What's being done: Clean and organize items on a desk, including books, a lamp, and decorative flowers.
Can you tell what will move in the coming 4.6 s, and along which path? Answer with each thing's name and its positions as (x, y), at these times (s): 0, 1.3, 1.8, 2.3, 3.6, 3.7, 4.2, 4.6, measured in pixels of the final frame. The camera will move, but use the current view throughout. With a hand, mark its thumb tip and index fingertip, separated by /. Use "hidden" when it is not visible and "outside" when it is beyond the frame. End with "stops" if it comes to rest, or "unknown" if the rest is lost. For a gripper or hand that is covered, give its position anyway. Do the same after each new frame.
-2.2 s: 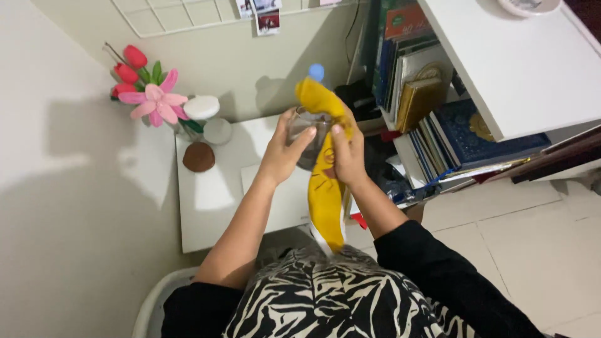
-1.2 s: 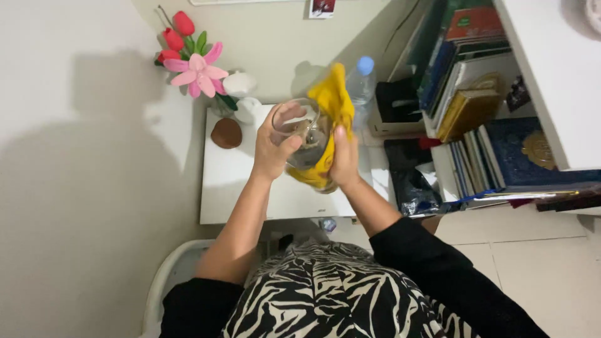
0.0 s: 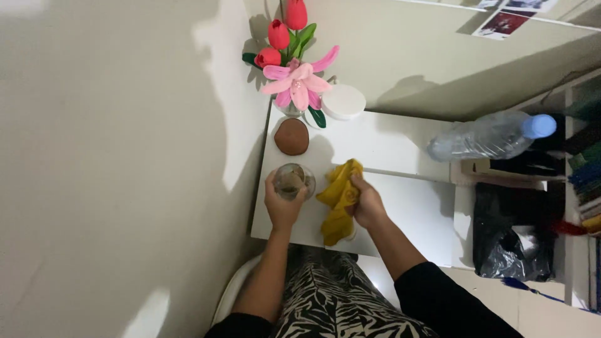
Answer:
yellow cloth with white trim: (341, 199) (333, 169) (344, 172) (430, 182) (373, 218) (368, 221) (352, 202) (347, 196)
clear glass cup: (293, 181) (306, 191) (306, 191) (306, 191) (306, 191) (306, 191) (306, 191) (311, 181)
round brown wooden coaster: (292, 137) (295, 136) (301, 162) (396, 180) (346, 167) (333, 165) (294, 145) (297, 146)
left hand: (305, 188)/(278, 170) (285, 133)/(269, 127) (292, 158)/(292, 152) (391, 191)/(390, 163) (340, 162)/(330, 148) (319, 160)/(313, 150) (286, 146)/(276, 135) (287, 148)/(280, 138)
right hand: (354, 174)/(341, 173) (316, 129)/(314, 136) (341, 176)/(341, 159) (464, 167)/(456, 143) (407, 195)/(379, 191) (401, 193)/(375, 190) (333, 181)/(339, 169) (328, 182)/(325, 165)

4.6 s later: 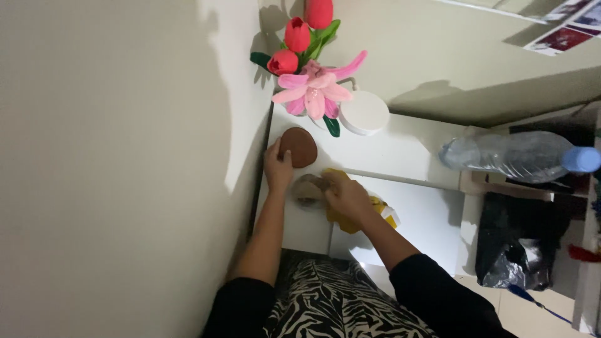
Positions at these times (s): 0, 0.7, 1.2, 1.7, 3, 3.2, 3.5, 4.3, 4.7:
yellow cloth with white trim: (346, 208) (318, 178) (332, 153) (354, 154) outside outside outside outside outside
clear glass cup: (309, 190) (293, 147) (298, 136) stops
white gooseneck desk lamp: (362, 113) (362, 113) (362, 113) (362, 113) (492, 323) (482, 328) outside outside outside
left hand: (288, 149)/(281, 137) (273, 149)/(272, 138) (269, 146)/(264, 137) (333, 147)/(313, 121) outside outside outside outside outside
right hand: (327, 192)/(325, 173) (305, 146)/(312, 132) (329, 117)/(330, 103) (376, 116)/(358, 116) outside outside outside outside outside

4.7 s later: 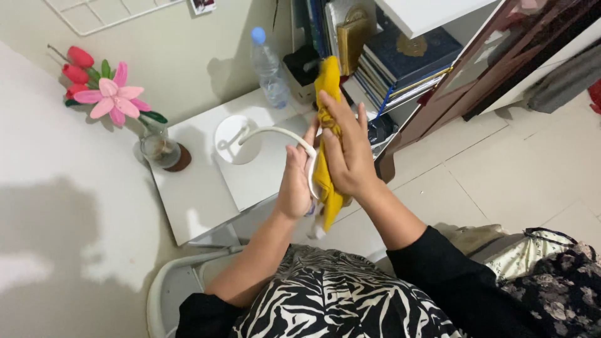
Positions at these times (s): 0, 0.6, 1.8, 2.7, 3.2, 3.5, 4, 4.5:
yellow cloth with white trim: (327, 141) (345, 130) (332, 136) (334, 153) (356, 167) (351, 172) (366, 177) (400, 155)
white gooseneck desk lamp: (270, 133) (289, 133) (289, 150) (325, 215) (339, 209) (335, 215) (343, 193) (341, 186)
left hand: (283, 145)/(317, 120) (294, 141)/(328, 123) (311, 153)/(347, 140) (348, 207)/(353, 203) (369, 198)/(342, 200) (355, 203)/(346, 205) (346, 197)/(344, 207) (344, 170)/(352, 182)
right hand: (325, 138)/(318, 101) (334, 161)/(333, 128) (336, 165)/(329, 135) (357, 165)/(340, 148) (369, 158)/(365, 159) (363, 167)/(359, 167) (374, 149)/(369, 154) (395, 154)/(401, 145)

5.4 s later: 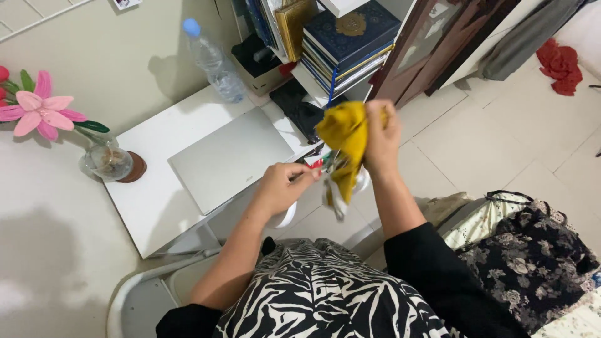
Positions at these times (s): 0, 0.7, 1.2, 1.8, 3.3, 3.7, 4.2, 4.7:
yellow cloth with white trim: (346, 146) (319, 151) (326, 169) (338, 154) (337, 154) (310, 140) (297, 132) (295, 145)
white gooseneck desk lamp: (305, 188) (298, 181) (312, 188) (316, 176) (320, 180) (295, 165) (273, 157) (280, 165)
left hand: (313, 173)/(316, 175) (304, 164)/(305, 168) (311, 183)/(316, 182) (324, 173)/(327, 168) (334, 172)/(335, 176) (302, 161)/(305, 169) (266, 153)/(273, 161) (286, 160)/(287, 167)
right hand: (370, 105)/(367, 108) (348, 172)/(336, 136) (332, 186)/(326, 161) (330, 162)/(337, 146) (334, 172)/(343, 151) (305, 157)/(313, 139) (291, 138)/(301, 124) (295, 161)/(292, 141)

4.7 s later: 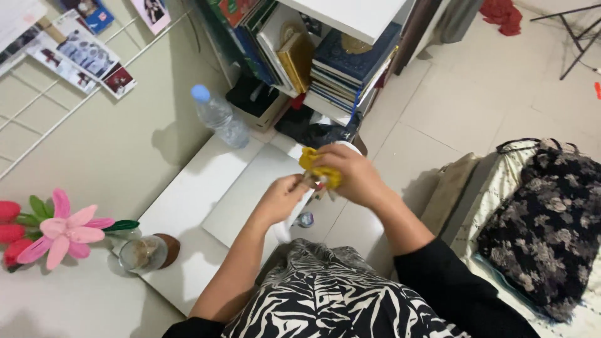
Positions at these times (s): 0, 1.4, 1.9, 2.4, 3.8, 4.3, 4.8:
yellow cloth with white trim: (320, 168) (348, 150) (315, 166) (275, 195) (285, 184) (282, 182) (267, 200)
white gooseneck desk lamp: (310, 190) (284, 173) (271, 175) (233, 192) (251, 192) (247, 194) (238, 197)
left hand: (313, 183)/(315, 189) (275, 172)/(291, 141) (299, 167)/(308, 147) (251, 168)/(286, 156) (254, 159)/(290, 154) (256, 156)/(296, 149) (260, 155)/(294, 146)
right hand: (324, 182)/(317, 165) (354, 162)/(361, 113) (302, 176)/(294, 138) (289, 199)/(267, 170) (272, 175)/(263, 142) (271, 179)/(263, 141) (273, 199)/(259, 162)

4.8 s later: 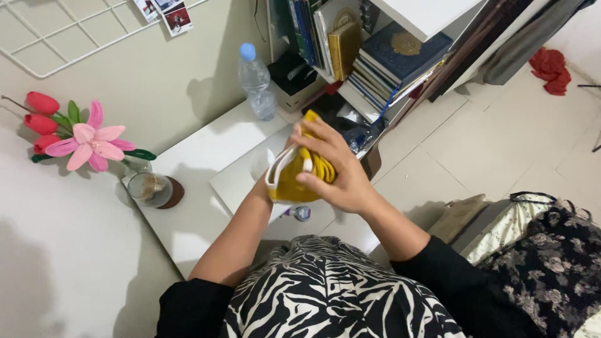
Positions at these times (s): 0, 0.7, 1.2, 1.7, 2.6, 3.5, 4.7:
yellow cloth with white trim: (299, 171) (328, 168) (320, 160) (347, 156) (325, 183) (328, 151) (306, 174)
white gooseneck desk lamp: (265, 164) (284, 170) (276, 164) (317, 133) (309, 126) (312, 98) (341, 100)
left hand: (298, 129)/(330, 131) (310, 145)/(338, 143) (302, 127)/(330, 126) (357, 175)/(352, 134) (283, 140)/(309, 137) (276, 134)/(282, 130) (272, 137)/(261, 120)
right hand: (304, 172)/(302, 132) (321, 157)/(317, 130) (314, 185)/(314, 141) (346, 141)/(350, 129) (327, 155)/(313, 160) (342, 142)/(351, 116) (291, 149)/(292, 142)

